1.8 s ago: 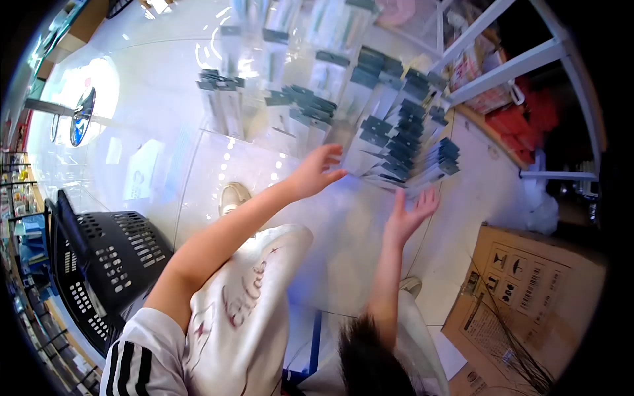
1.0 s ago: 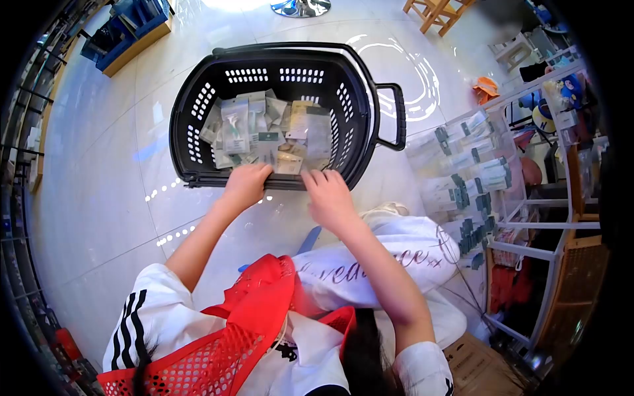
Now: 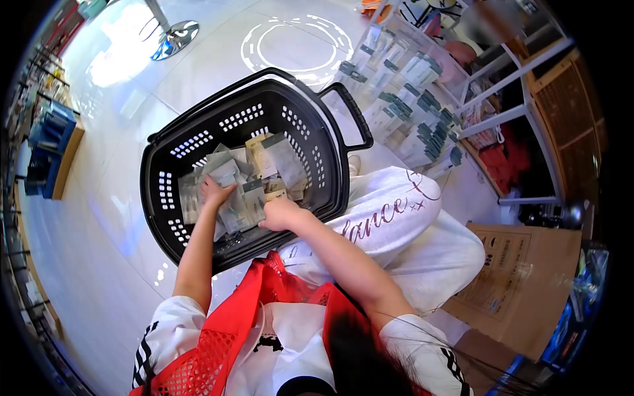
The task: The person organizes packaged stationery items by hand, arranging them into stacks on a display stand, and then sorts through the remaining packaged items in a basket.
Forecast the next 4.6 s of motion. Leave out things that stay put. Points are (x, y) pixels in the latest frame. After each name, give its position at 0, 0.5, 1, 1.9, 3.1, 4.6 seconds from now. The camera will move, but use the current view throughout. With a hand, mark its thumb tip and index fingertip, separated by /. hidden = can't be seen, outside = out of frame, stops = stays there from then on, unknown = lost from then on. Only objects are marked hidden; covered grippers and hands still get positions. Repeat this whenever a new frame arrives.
clear pouch with grey header: (224, 170) (241, 153) (254, 172) (279, 159) (261, 159) (249, 160)
clear pouch with grey header and green item: hidden (265, 154) (265, 130) (307, 130) (308, 131) (323, 135)
left hand: (235, 186)/(205, 174) (250, 164)/(246, 164) (261, 153)/(258, 148) (265, 178)/(272, 167) (253, 164)/(262, 159) (236, 161)/(238, 153)
right hand: (263, 226)/(273, 217) (269, 176)/(285, 153) (268, 172)/(275, 148) (296, 148)/(295, 145) (303, 149)/(316, 143) (321, 133)/(324, 134)

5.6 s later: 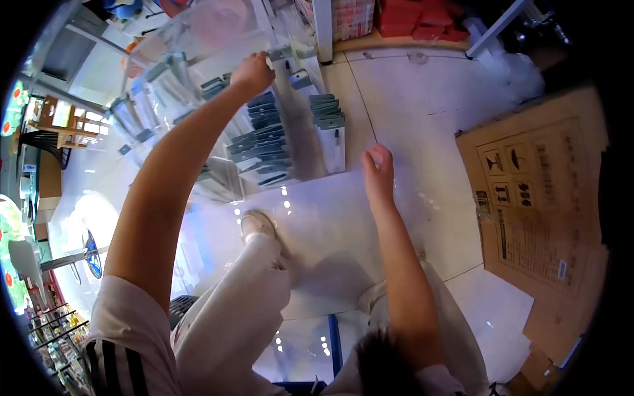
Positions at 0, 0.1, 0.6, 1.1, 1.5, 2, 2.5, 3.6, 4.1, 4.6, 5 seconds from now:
small bunch of packaged brushes: (281, 59) (284, 57) (282, 53) (290, 187) (322, 186) (341, 181) (363, 180) (389, 186) (334, 159) (339, 132) hidden
single packaged brush: hidden hidden hidden hidden hidden hidden hidden (343, 175) (338, 189) hidden hidden
left hand: (272, 72)/(266, 57) (278, 60)/(275, 41) (275, 44)/(276, 37) (288, 192)/(283, 177) (321, 218)/(337, 222) (332, 203)/(340, 205) (351, 215)/(350, 214) (333, 181)/(337, 172) (327, 193)/(334, 185) (330, 157)/(297, 130) (344, 150)/(317, 118)
right hand: (366, 152)/(376, 146) (370, 160)/(376, 156) (361, 158)/(364, 150) (290, 218)/(318, 173) (321, 178)/(324, 171) (372, 177)/(369, 174) (365, 196)/(371, 187) (381, 185)/(387, 180) (338, 166)/(332, 156) (355, 144)/(360, 126) (313, 142)/(334, 108)

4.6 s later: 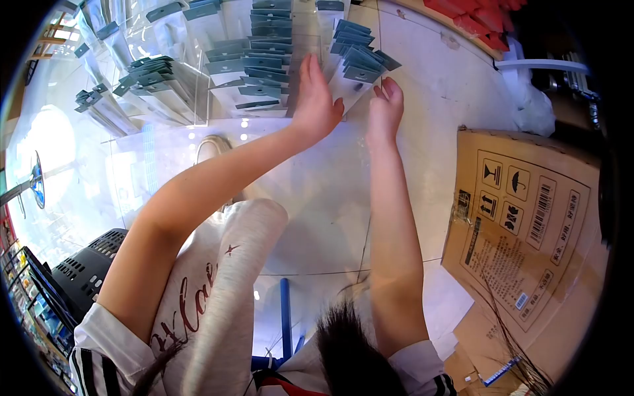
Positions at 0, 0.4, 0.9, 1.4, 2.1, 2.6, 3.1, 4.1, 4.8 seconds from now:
thick stack of packaged brushes: (349, 48) (347, 56) (372, 63) (356, 79) (369, 100) (164, 122) (139, 77) (99, 104) (103, 98)
few packaged brushes with grey headers: hidden hidden hidden hidden hidden hidden hidden (174, 75) (186, 84)
left hand: (339, 100)/(312, 54) (357, 97)/(334, 50) (361, 99)/(345, 50) (366, 132)/(353, 87) (341, 175)/(339, 106) (218, 205)/(245, 113) (195, 130)/(168, 84) (162, 135)/(159, 99) (157, 125)/(150, 104)
right hand: (372, 96)/(382, 78) (327, 75)/(361, 47) (356, 66)/(365, 57) (346, 88)/(365, 71) (371, 110)/(382, 93) (219, 133)/(250, 90) (168, 68)/(183, 46) (153, 107)/(177, 82) (169, 107)/(187, 94)

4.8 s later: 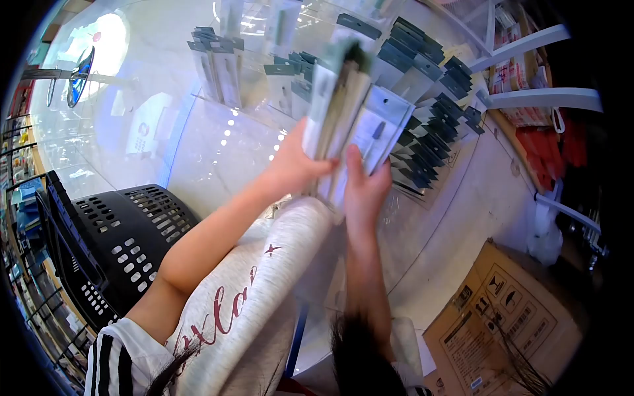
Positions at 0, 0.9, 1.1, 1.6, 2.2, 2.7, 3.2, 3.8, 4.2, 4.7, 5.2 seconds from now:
thick stack of packaged brushes: (334, 109) (261, 73) (259, 74) (316, 89) (337, 154) (296, 144) (299, 147) (232, 122) (231, 116) (233, 120) (238, 121)
few packaged brushes with grey headers: (374, 137) (365, 103) (359, 105) (339, 109) (316, 115) stops
fan of packaged brushes with grey headers: hidden hidden hidden hidden hidden (330, 160) (329, 178) (381, 113) (364, 102) stops
left hand: (339, 160)/(325, 123) (291, 101)/(282, 85) (289, 103)/(281, 85) (334, 137)/(308, 94) (330, 201)/(322, 162) (306, 202)/(310, 177) (310, 200)/(302, 167) (262, 162)/(253, 145) (260, 156)/(251, 135) (262, 160)/(253, 141) (265, 162)/(255, 142)
right hand: (354, 149)/(366, 143) (366, 115)/(367, 98) (360, 113)/(366, 108) (391, 101)/(399, 79) (304, 193)/(331, 158) (325, 160)/(338, 146) (325, 167)/(328, 156) (389, 97)/(401, 110) (372, 103)/(379, 99) (374, 102)/(390, 90) (385, 104)/(395, 91)

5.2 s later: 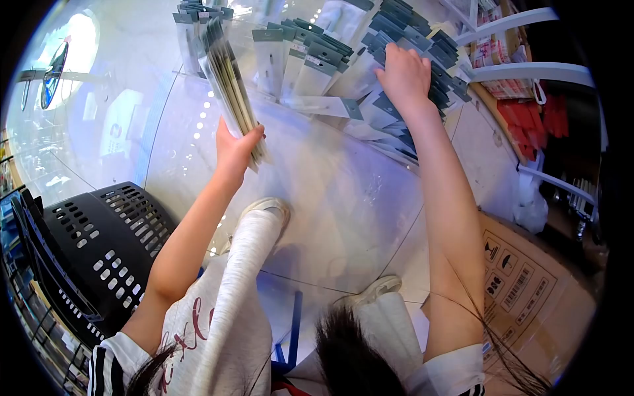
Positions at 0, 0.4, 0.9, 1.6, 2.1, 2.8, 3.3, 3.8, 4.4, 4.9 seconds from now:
thick stack of packaged brushes: (230, 87) (237, 91) (321, 102) (359, 166) (366, 139) (350, 118) (343, 142) (355, 146) (350, 100) (354, 91)
fan of packaged brushes with grey headers: (369, 55) (363, 70) (363, 70) (363, 70) (363, 70) (363, 70) (363, 70) (363, 70) hidden hidden
single packaged brush: hidden hidden (269, 55) (269, 55) (269, 55) (265, 72) (266, 73) (266, 77) (272, 76) (265, 57)
left hand: (261, 129)/(247, 110) (267, 131)/(253, 114) (311, 178)/(298, 127) (320, 181)/(331, 144) (297, 87)/(296, 75) (260, 74)/(262, 71) (262, 75)/(263, 73) (264, 76)/(264, 76) (265, 80)/(264, 74) (279, 89)/(274, 86)
right hand: (380, 69)/(390, 58) (366, 73)/(374, 61) (290, 113)/(323, 62) (350, 169)/(361, 152) (356, 145)/(359, 125) (343, 123)/(345, 108) (329, 147)/(338, 134) (338, 144)/(349, 138) (347, 101)/(375, 77) (329, 97)/(337, 60)

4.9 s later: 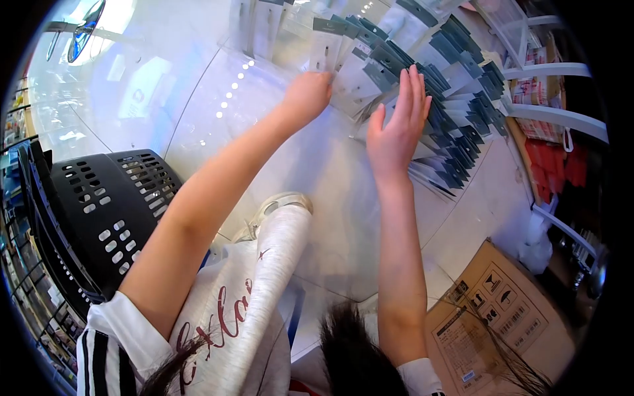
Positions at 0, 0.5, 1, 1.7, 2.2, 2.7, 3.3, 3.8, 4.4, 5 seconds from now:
single packaged brush: (323, 48) (323, 48) (323, 48) (349, 45) (329, 38) hidden hidden hidden hidden hidden
left hand: (329, 86)/(325, 81) (301, 72)/(303, 66) (295, 80)/(272, 73) (332, 28)/(331, 7) (329, 69)/(314, 40) (340, 94)/(327, 54) (332, 93)/(321, 63) (344, 123)/(343, 111) (307, 77)/(292, 60) (309, 67)/(283, 33)
right hand: (386, 106)/(404, 72) (377, 118)/(387, 84) (338, 93)/(334, 71) (324, 63)/(329, 70) (329, 75)/(329, 64) (334, 92)/(352, 89) (417, 204)/(437, 197) (423, 178)/(428, 181) stops

